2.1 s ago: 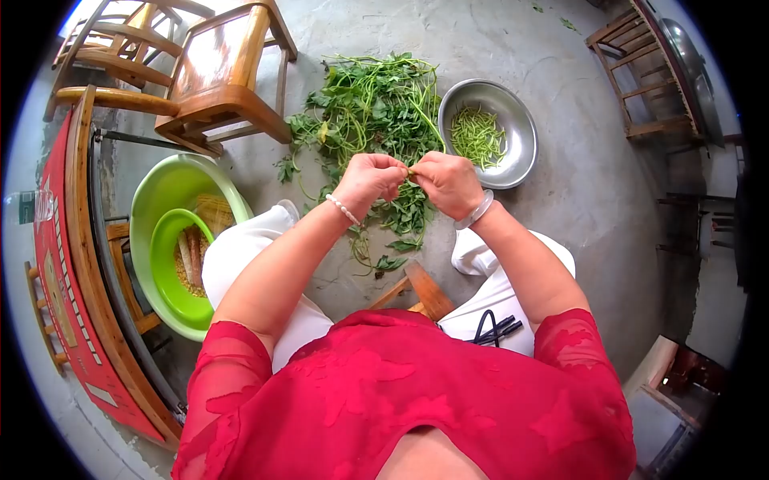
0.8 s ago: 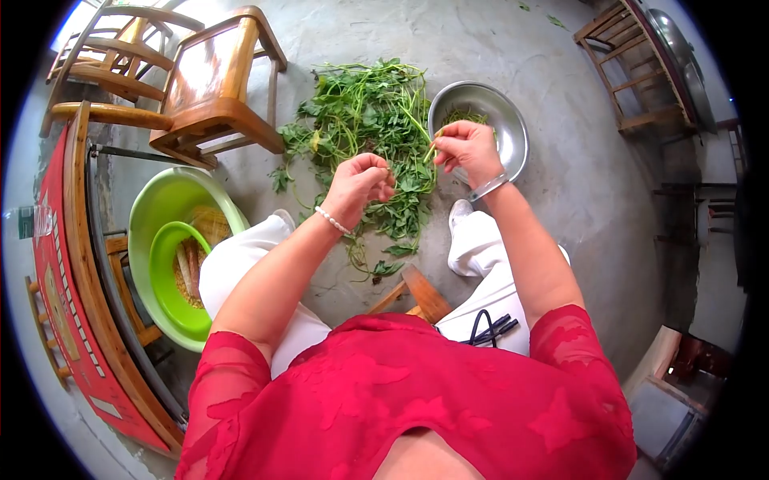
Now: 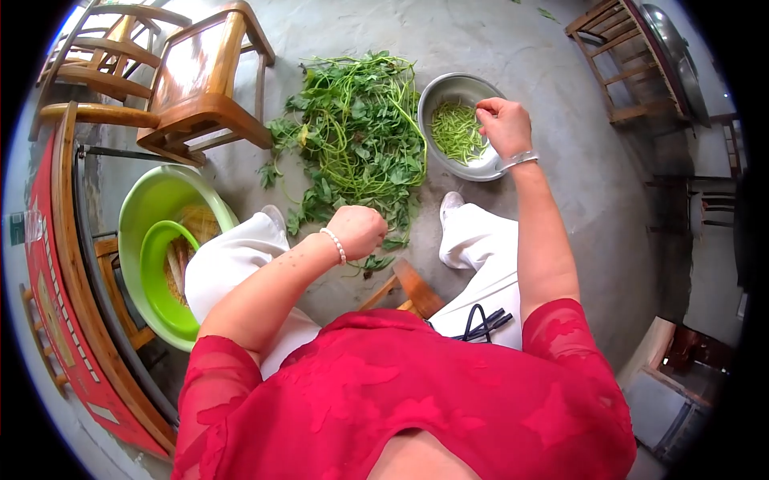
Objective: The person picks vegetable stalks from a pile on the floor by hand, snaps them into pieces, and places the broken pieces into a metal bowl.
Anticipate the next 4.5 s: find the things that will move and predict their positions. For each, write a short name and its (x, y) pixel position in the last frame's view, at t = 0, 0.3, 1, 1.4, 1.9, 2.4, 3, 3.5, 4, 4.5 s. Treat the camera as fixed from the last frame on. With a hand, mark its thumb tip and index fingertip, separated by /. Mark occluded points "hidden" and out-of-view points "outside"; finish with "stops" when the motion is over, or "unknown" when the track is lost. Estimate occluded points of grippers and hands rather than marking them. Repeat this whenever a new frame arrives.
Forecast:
leafy green vine: hidden hidden (413, 122) (391, 130) (364, 117) (298, 170) (361, 139) (345, 145) (346, 157) (347, 172)
left hand: (366, 243)/(374, 235) (373, 249)/(370, 246) (343, 240)/(346, 230) (339, 249)/(339, 244) (355, 182)/(343, 169) (274, 129)/(285, 135) (352, 153)/(358, 164) (339, 156)/(346, 164) (346, 162)/(350, 172) (351, 178)/(349, 185)
right hand: (480, 110)/(478, 106) (455, 131)/(453, 129) (422, 170)/(436, 158) (390, 161)/(394, 156) (352, 134)/(354, 128) (391, 138)/(382, 132) (387, 145)/(382, 146) (376, 138)/(366, 144) (401, 125)/(403, 128) (351, 200)/(351, 211)

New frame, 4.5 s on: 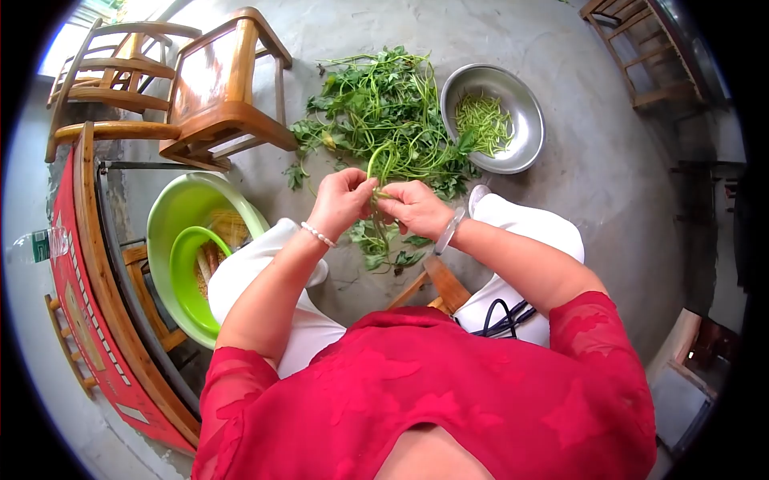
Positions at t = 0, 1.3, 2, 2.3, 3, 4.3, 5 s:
leafy green vine: (371, 174) (356, 180) (377, 181) (371, 177) hidden hidden hidden
bunch of green stalks: hidden (427, 129) (397, 173) (390, 179) (450, 117) (388, 141) (383, 140)
thin leafy green stalk: hidden hidden hidden hidden hidden (430, 122) (394, 159)
left hand: (376, 180)/(374, 187) (355, 183)/(366, 176) (373, 165)/(366, 152) (377, 186)/(377, 169) (391, 179)/(369, 138) (397, 157)/(399, 158) (389, 164)/(391, 160)
right hand: (377, 203)/(378, 213) (415, 130)/(423, 146) (383, 180)/(379, 190) (403, 178)/(400, 177) (437, 100)/(428, 111) (419, 125)/(416, 138) (400, 168)/(395, 161)

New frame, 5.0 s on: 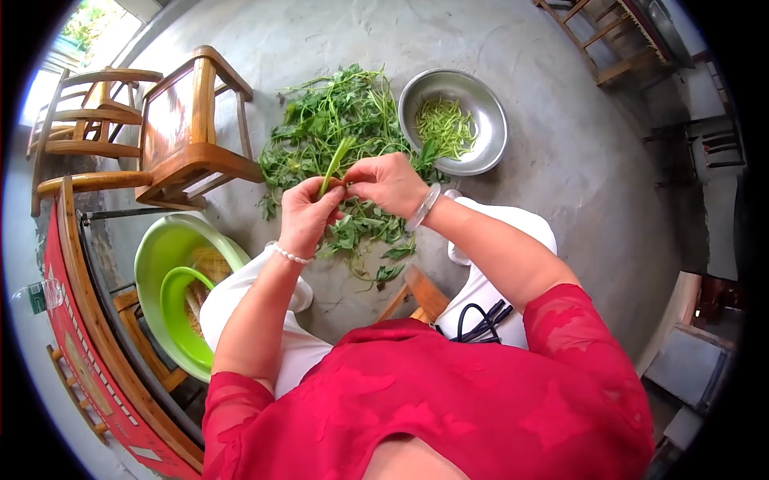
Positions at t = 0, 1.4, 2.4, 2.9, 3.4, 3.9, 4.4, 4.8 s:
bunch of green stalks: (333, 166) (326, 172) (306, 188) (309, 157) (323, 162) (334, 167) stops
thin leafy green stalk: (346, 182) (346, 188) (454, 103) (405, 115) (359, 147) (359, 174) (382, 144) (367, 157)
left hand: (341, 188)/(343, 184) (341, 190)/(341, 191) (319, 208)/(317, 209) (322, 174)/(331, 176) (340, 176)/(341, 177) (346, 184)/(347, 185) stops
right hand: (353, 190)/(347, 184) (351, 184)/(349, 183) (512, 62)/(505, 63) (430, 82)/(424, 84) (381, 125)/(383, 113) (375, 169)/(371, 164) (397, 112)/(394, 114) (441, 97)/(444, 84)

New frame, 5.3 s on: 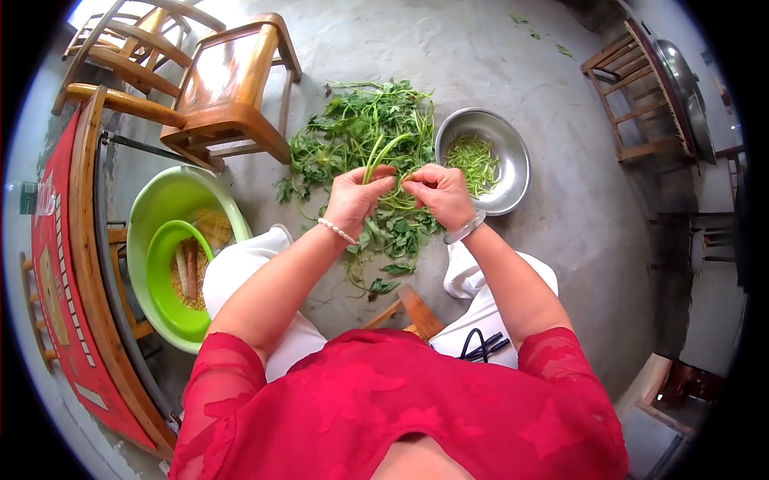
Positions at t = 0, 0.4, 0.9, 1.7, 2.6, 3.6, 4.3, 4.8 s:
bunch of green stalks: (376, 158) (387, 160) (369, 166) (374, 162) (389, 169) stops
thin leafy green stalk: (399, 179) (403, 183) (453, 148) (435, 159) (412, 186) hidden (405, 182) (404, 187)
left hand: (391, 179)/(391, 170) (398, 181)/(396, 180) (377, 185)/(374, 186) (381, 181)/(383, 182) (395, 191)/(392, 191) (400, 191)/(397, 190) stops
right hand: (406, 185)/(405, 184) (404, 191)/(404, 193) (483, 131)/(480, 135) (462, 139)/(458, 140) (427, 188)/(424, 179) (506, 126)/(505, 126) (409, 181)/(410, 182) (409, 194)/(408, 188)

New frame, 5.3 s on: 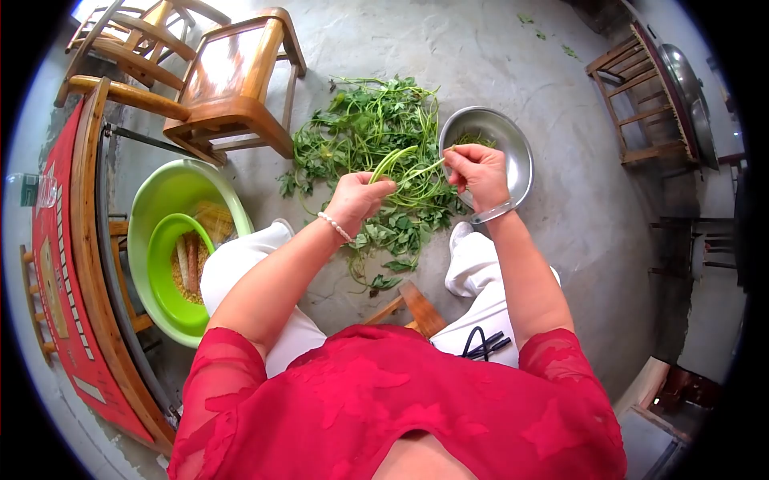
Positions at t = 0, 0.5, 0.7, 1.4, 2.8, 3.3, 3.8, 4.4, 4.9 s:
bunch of green stalks: (386, 164) (376, 174) (379, 166) (397, 161) (398, 164) (398, 163) (402, 161) (397, 170) (396, 173)
thin leafy green stalk: (423, 169) (463, 151) (444, 157) (419, 175) hidden (411, 181) (408, 194) (456, 154) hidden
left hand: (393, 184)/(389, 188) (386, 192)/(381, 192) (385, 185)/(386, 186) (400, 181)/(398, 189) (402, 181)/(401, 187) (406, 182)/(403, 185) (407, 179)/(409, 178) (403, 191)/(400, 191) (399, 186)/(403, 192)
right hand: (448, 153)/(446, 154) (486, 136)/(483, 138) (467, 143)/(464, 145) (435, 170)/(434, 164) (507, 134)/(516, 124) (416, 179)/(416, 181) (412, 197)/(411, 199) (457, 151)/(456, 154) (487, 139)/(488, 136)

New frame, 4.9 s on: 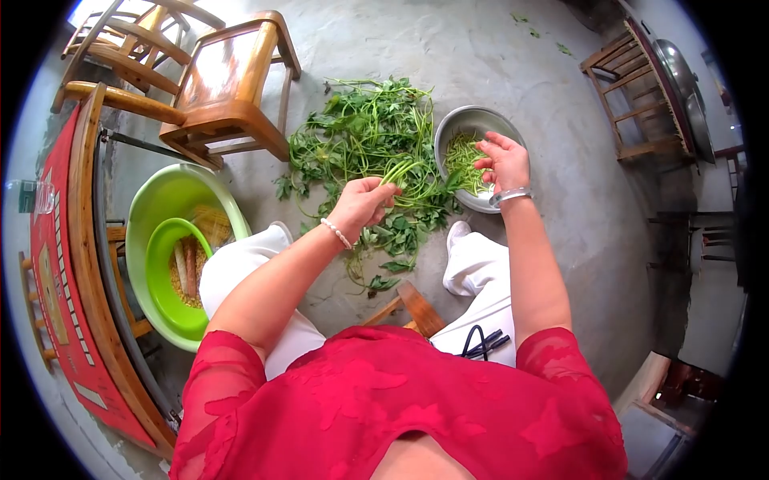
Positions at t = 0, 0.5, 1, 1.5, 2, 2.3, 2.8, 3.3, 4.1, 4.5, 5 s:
bunch of green stalks: (392, 174) (406, 179) (348, 150) (387, 166) (386, 166) (386, 167) (387, 172) (389, 177) (374, 178) (349, 177) (347, 185)
thin leafy green stalk: hidden hidden (421, 170) (409, 191) (402, 189) (401, 189) (397, 195) (394, 199) (424, 176) (480, 153) (508, 149)
left hand: (395, 186)/(398, 193) (406, 197)/(409, 203) (365, 162)/(370, 167) (400, 186)/(398, 187) (399, 186)/(397, 187) (398, 189)/(395, 189) (393, 194)/(390, 198) (391, 198)/(388, 201) (380, 200)/(372, 204) (354, 195)/(347, 199) (349, 196)/(347, 205)
right hand: (481, 138)/(482, 135) (421, 170)/(418, 177) (419, 174)/(415, 172) (408, 196)/(407, 189) (409, 196)/(404, 189) (406, 196)/(404, 192) (407, 203)/(403, 201) (399, 203)/(390, 191) (464, 138)/(457, 136) (556, 130)/(551, 125) (561, 131)/(558, 127)

